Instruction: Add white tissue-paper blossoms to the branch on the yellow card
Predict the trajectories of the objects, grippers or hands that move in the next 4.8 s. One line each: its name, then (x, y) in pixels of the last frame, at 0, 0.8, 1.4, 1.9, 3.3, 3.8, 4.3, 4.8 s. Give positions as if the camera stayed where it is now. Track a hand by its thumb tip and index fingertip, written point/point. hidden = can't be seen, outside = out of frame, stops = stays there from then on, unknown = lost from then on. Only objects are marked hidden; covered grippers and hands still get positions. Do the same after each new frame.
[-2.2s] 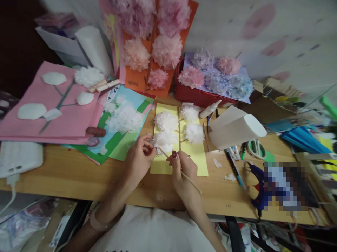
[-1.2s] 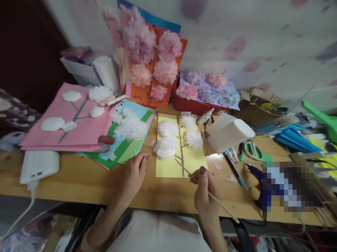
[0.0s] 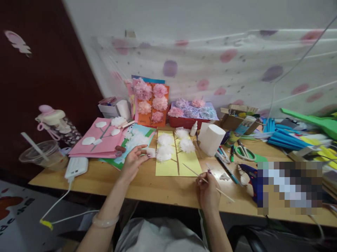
thin wooden stick: (207, 182) (185, 170) (185, 165) (186, 166) (188, 166) (185, 166) (178, 164) (174, 164)
small white tissue piece: (151, 152) (163, 165) (164, 159) (164, 157) (158, 156) (161, 154) stops
left hand: (149, 155)/(147, 147) (164, 164)/(161, 155) (165, 157)/(162, 151) (165, 154)/(162, 150) (159, 155)/(153, 151) (157, 157)/(160, 149) stops
right hand: (206, 169)/(202, 178) (188, 162)/(186, 171) (185, 156)/(183, 167) (188, 156)/(183, 167) (190, 157)/(184, 167) (183, 156)/(177, 166) (175, 156)/(171, 163) (170, 156)/(168, 162)

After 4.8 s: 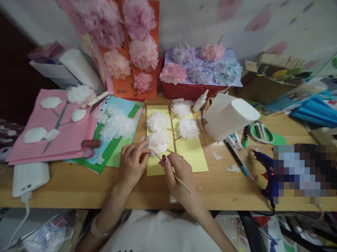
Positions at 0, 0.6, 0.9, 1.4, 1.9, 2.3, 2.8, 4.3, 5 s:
thin wooden stick: (172, 172) (160, 177) (168, 186) (192, 178) (209, 171) (205, 175) (200, 175) (194, 179) (204, 175)
small white tissue piece: (150, 147) (143, 146) hidden hidden hidden hidden hidden hidden hidden
small white tissue piece: hidden hidden hidden hidden hidden hidden (133, 133) (159, 155) (163, 158)
left hand: (147, 151)/(150, 143) (134, 155)/(140, 147) (136, 154)/(141, 149) (156, 170)/(154, 174) (107, 125)/(106, 136) (108, 130)/(111, 117) (131, 138)/(126, 130) (157, 155)/(153, 144) (166, 160)/(160, 147)
right hand: (164, 159)/(162, 168) (155, 162)/(153, 172) (161, 168)/(158, 179) (193, 160)/(180, 181) (209, 156)/(201, 173) (205, 160)/(195, 177) (199, 164)/(189, 168) (202, 173)/(188, 176) (220, 172)/(203, 175)

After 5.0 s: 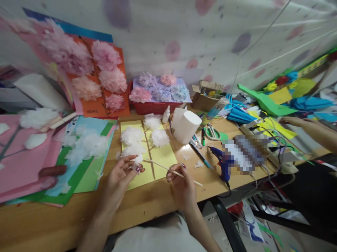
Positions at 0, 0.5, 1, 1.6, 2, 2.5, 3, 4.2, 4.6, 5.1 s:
thin wooden stick: (173, 172) (182, 173) (178, 176) (178, 178) (179, 178) (171, 180) (165, 179) (147, 175) (140, 180) (156, 187)
small white tissue piece: (138, 167) (145, 167) (150, 170) (148, 170) (147, 170) (137, 172) (119, 173) (126, 162) (122, 161) hidden
left hand: (141, 167)/(136, 157) (149, 169)/(143, 157) (152, 170)/(148, 159) (153, 170)/(145, 158) (149, 168)/(143, 158) (136, 167)/(133, 160) (122, 173)/(114, 165) (123, 164)/(120, 153) (114, 169)/(114, 157) (106, 168)/(113, 165)
right hand: (182, 166)/(173, 172) (186, 166)/(178, 172) (182, 167)/(173, 176) (184, 167)/(175, 178) (183, 168)/(176, 179) (174, 168)/(168, 179) (167, 167)/(160, 180) (142, 167)/(140, 175) (136, 169)/(134, 179) (152, 176)/(145, 180)

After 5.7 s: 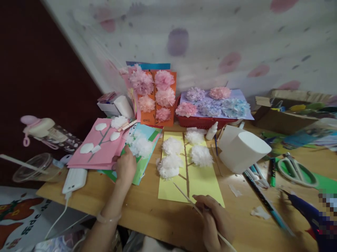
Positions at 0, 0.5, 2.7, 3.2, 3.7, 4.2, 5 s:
thin wooden stick: (203, 216) (212, 213) hidden hidden hidden (212, 206) (209, 207)
small white tissue piece: hidden (149, 165) (175, 194) (175, 194) (169, 182) (173, 181) (171, 183)
left hand: (132, 155)/(128, 148) (146, 164)/(141, 154) (178, 196)/(173, 188) (179, 195)/(174, 186) (174, 184)/(167, 167) (173, 180)/(166, 165) (172, 184)/(164, 167)
right hand: (204, 207)/(193, 202) (209, 198)/(201, 192) unknown

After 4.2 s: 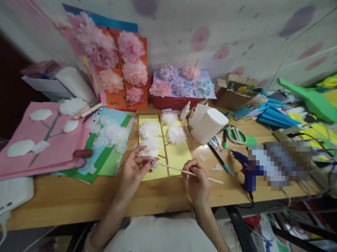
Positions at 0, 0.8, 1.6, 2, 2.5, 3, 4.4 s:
thin wooden stick: (190, 173) (187, 174) (173, 174) (164, 173) (163, 174) (169, 178) (193, 196)
small white tissue piece: (154, 162) (153, 164) (141, 152) (139, 151) (140, 152) (140, 153) hidden
left hand: (154, 161)/(145, 148) (154, 165)/(144, 150) (143, 157)/(135, 148) (142, 157)/(136, 148) (142, 158)/(136, 149) (139, 160)/(136, 151) (109, 162)/(108, 175)
right hand: (191, 169)/(186, 170) (188, 170)/(184, 172) (171, 167)/(164, 164) (163, 169)/(159, 164) (162, 168)/(157, 164) (166, 169)/(162, 163) (183, 180)/(180, 173)

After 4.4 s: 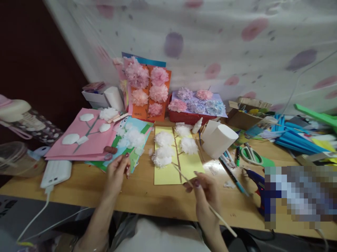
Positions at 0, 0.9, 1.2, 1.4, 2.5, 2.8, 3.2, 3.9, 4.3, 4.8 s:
thin wooden stick: (203, 198) (210, 195) (209, 196) (208, 195) (193, 177) (194, 176) (196, 175) (194, 179) (198, 179) (187, 174)
small white tissue piece: hidden (136, 151) (135, 151) (140, 155) (163, 168) (164, 164) (164, 164) (163, 168) (159, 159) (160, 159)
left hand: (133, 157)/(130, 168) (135, 151)/(136, 152) (137, 152)/(135, 154) (139, 154)/(135, 156) (165, 164)/(161, 156) (165, 162)/(161, 156) (166, 165)/(160, 156) (166, 171)/(160, 159) (161, 162)/(156, 157) (160, 160)/(155, 157)
right hand: (194, 181)/(191, 176) (201, 179)/(201, 177) (199, 180)/(199, 179) (199, 181)/(197, 179) (199, 166)/(187, 178) (201, 165)/(188, 174) (208, 166)/(194, 176) (201, 166)/(187, 179) (203, 167)/(189, 179) (183, 166)/(177, 173)

